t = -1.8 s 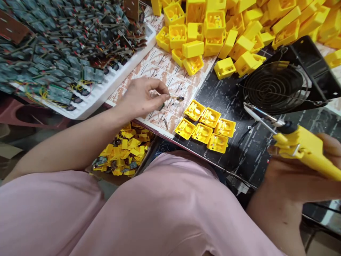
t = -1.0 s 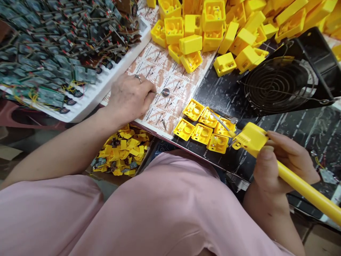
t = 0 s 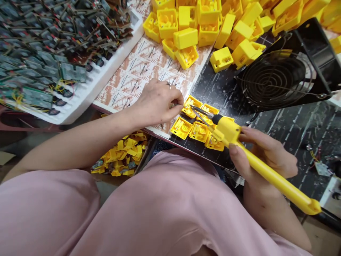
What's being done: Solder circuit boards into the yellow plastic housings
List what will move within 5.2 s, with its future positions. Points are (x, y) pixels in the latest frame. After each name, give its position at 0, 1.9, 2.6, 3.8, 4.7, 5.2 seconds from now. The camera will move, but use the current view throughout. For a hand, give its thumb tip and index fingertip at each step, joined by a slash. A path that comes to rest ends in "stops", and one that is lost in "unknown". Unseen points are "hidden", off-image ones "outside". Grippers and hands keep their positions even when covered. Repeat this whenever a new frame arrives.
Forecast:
yellow soldering gun: (242, 149) (241, 143) (243, 143) (251, 155) (228, 168) (238, 173)
left hand: (178, 105)/(178, 107) (183, 96)/(184, 99) (183, 96)/(185, 100) (171, 82)/(166, 84) (176, 117)/(172, 119) (176, 116)/(172, 119)
right hand: (225, 143)/(237, 130) (223, 137)/(235, 137) (227, 138)/(236, 144) (235, 144)/(258, 135) (215, 159)/(220, 166) (224, 161)/(233, 172)

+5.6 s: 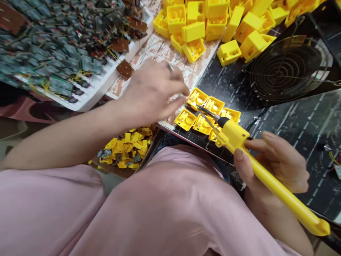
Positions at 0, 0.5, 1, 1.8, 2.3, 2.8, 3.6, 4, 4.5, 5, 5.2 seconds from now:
yellow soldering gun: (248, 156) (245, 156) (250, 163) (228, 165) (237, 166) (247, 156) (266, 136) (284, 132) (273, 140) (314, 155) (334, 163)
small green circuit board with wires: hidden hidden hidden hidden hidden hidden (202, 110) (235, 126) (237, 129) hidden hidden
left hand: (183, 96)/(178, 96) (170, 99)/(172, 99) (176, 109)/(172, 117) (177, 115)/(173, 121) (178, 115)/(171, 121) (168, 101)/(173, 97) (192, 119)/(223, 87) (223, 109)/(229, 97) (243, 108)/(245, 112) (200, 97)/(198, 100) (199, 100)/(197, 102)
right hand: (230, 149)/(266, 137) (233, 148)/(261, 142) (236, 155)/(261, 144) (214, 157)/(219, 164) (222, 158)/(231, 166) unknown

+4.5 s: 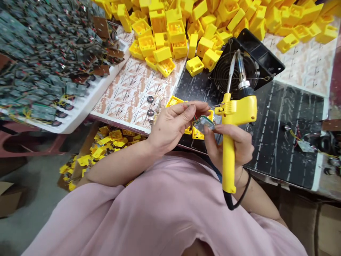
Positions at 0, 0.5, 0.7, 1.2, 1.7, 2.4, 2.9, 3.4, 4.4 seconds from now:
yellow soldering gun: (230, 127) (261, 133) (276, 136) (231, 138) (237, 137) (227, 137) (241, 134) (243, 136) (235, 134)
small green circuit board with wires: (205, 124) hidden hidden hidden hidden hidden hidden hidden (173, 115)
left hand: (202, 106)/(210, 109) (178, 104)/(179, 107) (178, 107)/(178, 108) (178, 111)/(178, 113) (179, 112)/(178, 113) (178, 112)/(177, 113) (179, 112)/(177, 113) (178, 111)/(178, 115) (181, 103)/(183, 105)

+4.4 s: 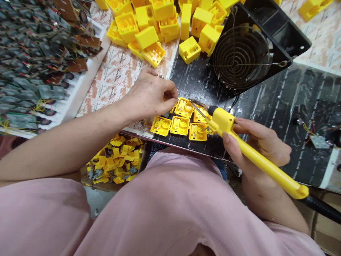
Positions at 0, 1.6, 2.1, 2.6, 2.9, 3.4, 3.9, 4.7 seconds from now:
yellow soldering gun: (236, 139) (254, 135) (244, 138) (236, 135) (237, 138) (224, 145) (223, 154) (221, 167)
small green circuit board with wires: (166, 114) (166, 106) stops
small green circuit board with wires: hidden hidden (122, 74) (191, 133) (196, 141) (187, 151) hidden hidden
left hand: (174, 99)/(178, 101) (112, 54)/(125, 54) (121, 46)/(126, 62) (199, 122)/(205, 126) (185, 148)/(195, 128) (205, 150)/(191, 137) (166, 119)/(166, 121) (170, 121)/(169, 125)
right hand: (219, 133)/(234, 118) (236, 130)/(253, 119) (220, 142)/(247, 111) (199, 138)/(197, 146) (208, 136)/(212, 139) (191, 147)/(200, 147) unknown

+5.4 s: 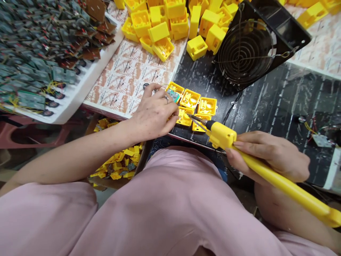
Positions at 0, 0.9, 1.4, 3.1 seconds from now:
yellow soldering gun: (238, 151) (229, 146) hidden (255, 134)
left hand: (176, 112)/(174, 118) (179, 109)/(179, 112) (180, 109)/(175, 114) unknown
right hand: (228, 148)/(230, 147) (208, 141)/(221, 148) unknown

